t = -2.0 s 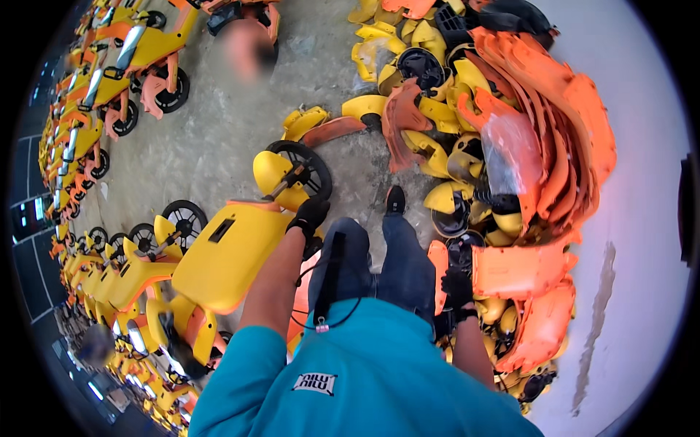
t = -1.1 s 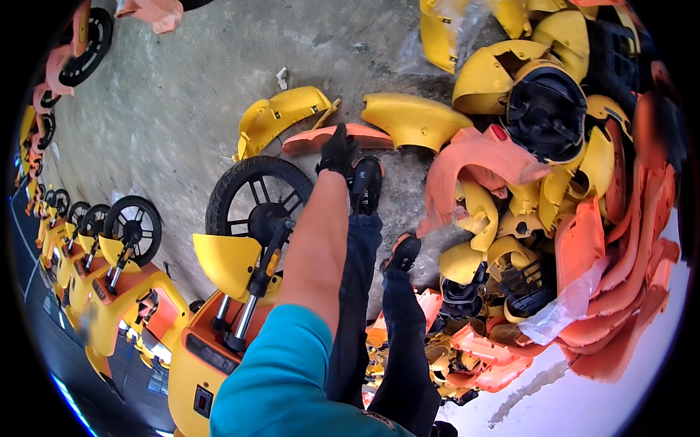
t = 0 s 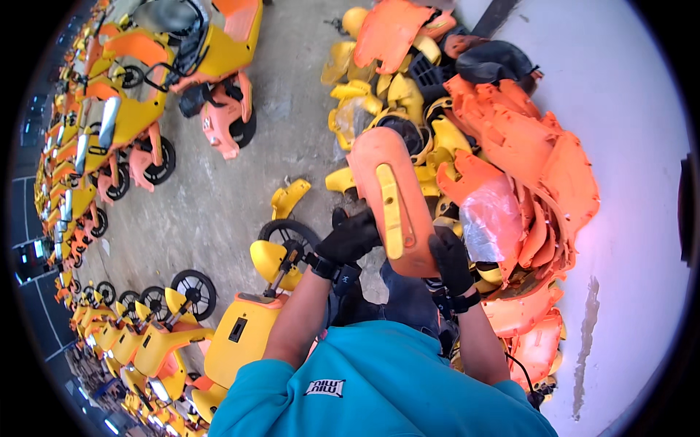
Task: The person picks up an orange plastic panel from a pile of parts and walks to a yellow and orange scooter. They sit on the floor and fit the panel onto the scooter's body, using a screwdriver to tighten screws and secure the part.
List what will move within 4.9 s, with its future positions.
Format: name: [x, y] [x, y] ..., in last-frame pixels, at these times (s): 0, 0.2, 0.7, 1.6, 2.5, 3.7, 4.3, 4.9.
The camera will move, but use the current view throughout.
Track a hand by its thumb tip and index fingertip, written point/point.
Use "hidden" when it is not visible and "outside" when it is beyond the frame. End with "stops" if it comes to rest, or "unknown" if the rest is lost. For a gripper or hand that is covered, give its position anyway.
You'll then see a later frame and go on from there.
long orange plastic panel: [394, 202] [414, 223] [437, 249] [425, 229] [412, 217] [346, 219] [425, 212] [399, 224]
yellow plastic insert strip: [389, 211] [386, 236] [451, 258] [436, 232] hidden hidden hidden hidden
left hand: [383, 230]/[389, 211] [353, 191]/[384, 181] [413, 224]/[422, 202] [419, 248]/[410, 230] [397, 248]/[377, 245] [311, 205]/[312, 180] [330, 218]/[344, 214] [302, 221]/[314, 211]
right hand: [430, 237]/[426, 232] [444, 260]/[447, 244] [456, 285]/[474, 251] [421, 246]/[436, 236] [401, 235]/[401, 227] [478, 224]/[478, 209] [513, 198]/[499, 179] [488, 233]/[469, 214]

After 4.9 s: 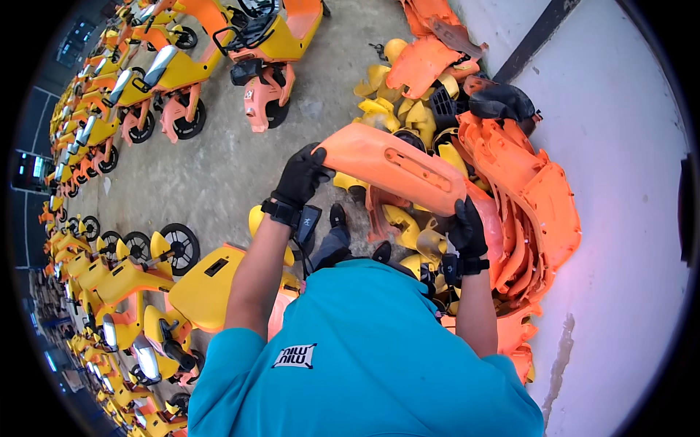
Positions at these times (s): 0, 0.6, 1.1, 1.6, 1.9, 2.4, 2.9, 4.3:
long orange plastic panel: [394, 166] [326, 114] [242, 88] [184, 102] [169, 122] [150, 132] [119, 165] [74, 170]
left hand: [322, 148]/[331, 150] [302, 120]/[317, 126] [239, 91]/[248, 92] [193, 115]/[200, 105] [175, 130]/[180, 123] [153, 136]/[159, 135] [124, 164]/[128, 166] [75, 174]/[79, 173]
right hand: [464, 198]/[451, 185] [375, 128]/[371, 121] [282, 77]/[283, 79] [222, 84]/[213, 84] [206, 94]/[199, 96] [172, 112]/[166, 113] [130, 147]/[128, 148] [75, 164]/[78, 165]

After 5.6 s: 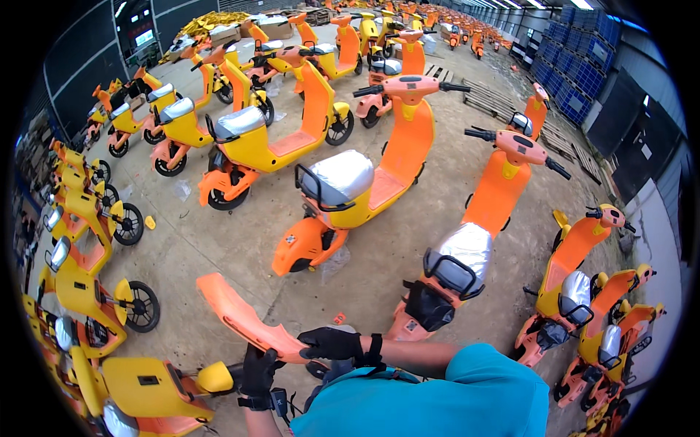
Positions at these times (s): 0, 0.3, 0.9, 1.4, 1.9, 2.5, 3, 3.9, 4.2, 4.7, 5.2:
long orange plastic panel: [252, 321] [205, 267] [148, 192] [136, 160] [127, 138] [121, 121] [115, 118] [100, 114] [99, 114] [93, 116] [83, 122]
left hand: [272, 349]/[266, 335] [209, 286]/[215, 282] [146, 202]/[148, 205] [132, 164]/[134, 167] [124, 136]/[127, 138] [118, 123]/[120, 125] [115, 118]/[116, 120] [98, 116]/[101, 118] [97, 116]/[99, 118] [91, 117]/[93, 119] [82, 122]/[85, 124]
right hand: [303, 356]/[308, 351] [238, 299]/[245, 299] [169, 188]/[171, 195] [154, 158]/[155, 163] [142, 134]/[142, 139] [129, 124]/[131, 124] [121, 117]/[121, 119] [102, 116]/[103, 118] [101, 116]/[101, 117] [94, 118]/[95, 119] [84, 121]/[85, 122]

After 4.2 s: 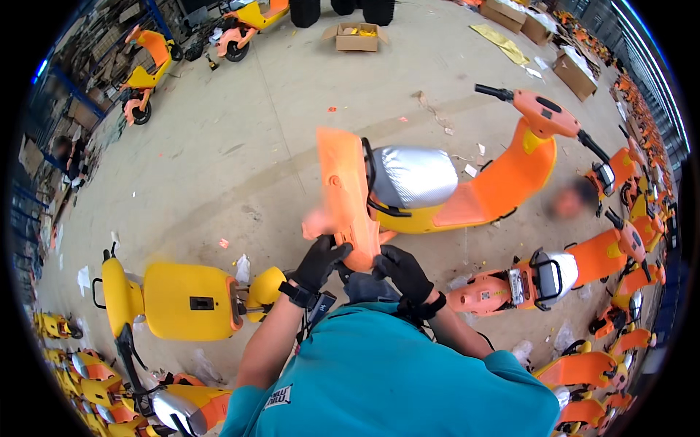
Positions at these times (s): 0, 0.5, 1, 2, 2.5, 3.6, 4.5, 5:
long orange plastic panel: [348, 199] [273, 110] [210, 74] [182, 46] [173, 34] [200, 11] [207, 13] [219, 21]
left hand: [350, 247]/[348, 230] [269, 136]/[273, 136] [203, 83]/[217, 88] [181, 45]/[187, 48] [171, 35]/[175, 37] [197, 12]/[200, 14] [211, 10]/[215, 12] [226, 14]/[228, 15]
right hand: [378, 262]/[375, 261] [291, 153]/[291, 156] [218, 89]/[221, 89] [186, 48]/[191, 49] [175, 36]/[178, 37] [196, 12]/[202, 15] [202, 14]/[202, 17] [212, 27]/[212, 32]

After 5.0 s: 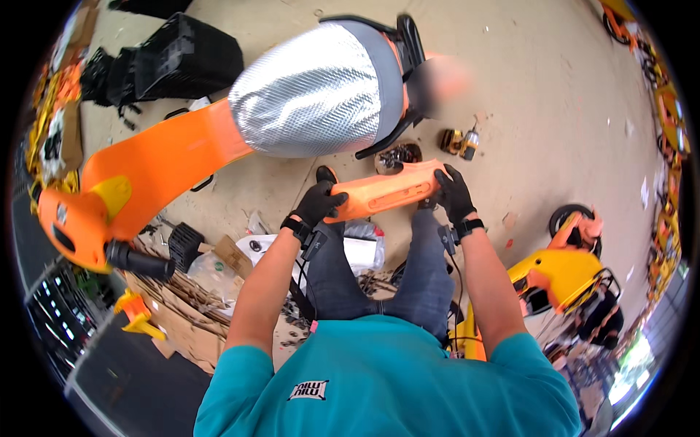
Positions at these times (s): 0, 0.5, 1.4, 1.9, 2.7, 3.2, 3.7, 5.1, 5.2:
long orange plastic panel: [386, 191] [372, 145] [379, 109] [383, 108] [385, 109] [384, 109] [386, 109] [382, 110] [380, 110]
left hand: [345, 196]/[339, 196] [341, 148]/[334, 153] [349, 110]/[340, 103] [347, 105]/[350, 98] [346, 107]/[345, 99] [345, 108]/[343, 101] [347, 109]/[346, 101] [354, 108]/[346, 103] [356, 108]/[349, 105]
right hand: [437, 171]/[438, 166] [401, 139]/[398, 134] [402, 108]/[401, 99] [415, 107]/[418, 97] [418, 106]/[418, 98] [419, 106]/[416, 97] [419, 106]/[414, 99] [419, 105]/[420, 94] [419, 103]/[420, 93]

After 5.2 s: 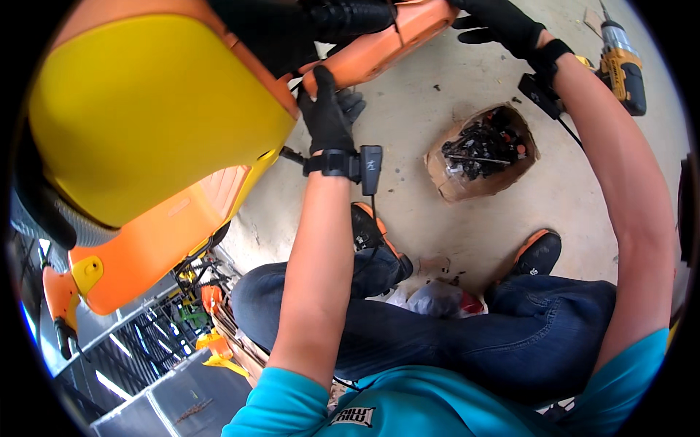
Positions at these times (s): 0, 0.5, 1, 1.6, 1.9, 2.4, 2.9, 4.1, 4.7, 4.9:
long orange plastic panel: [381, 48] [367, 49] [394, 36] [376, 38] [385, 35] [382, 33] [374, 24] [369, 23] [379, 23] [373, 15]
left hand: [322, 68]/[328, 73] [310, 71]/[332, 70] [309, 64]/[338, 43] [375, 71]/[334, 45] [376, 66]/[339, 38] [372, 64]/[335, 35] [368, 66]/[333, 45] [368, 66]/[331, 53] [373, 67]/[342, 55] [365, 65]/[332, 63]
right hand: outside outside outside outside outside outside [389, 47]/[385, 33] [380, 43]/[386, 28] [384, 40]/[388, 26] [383, 36]/[390, 21]

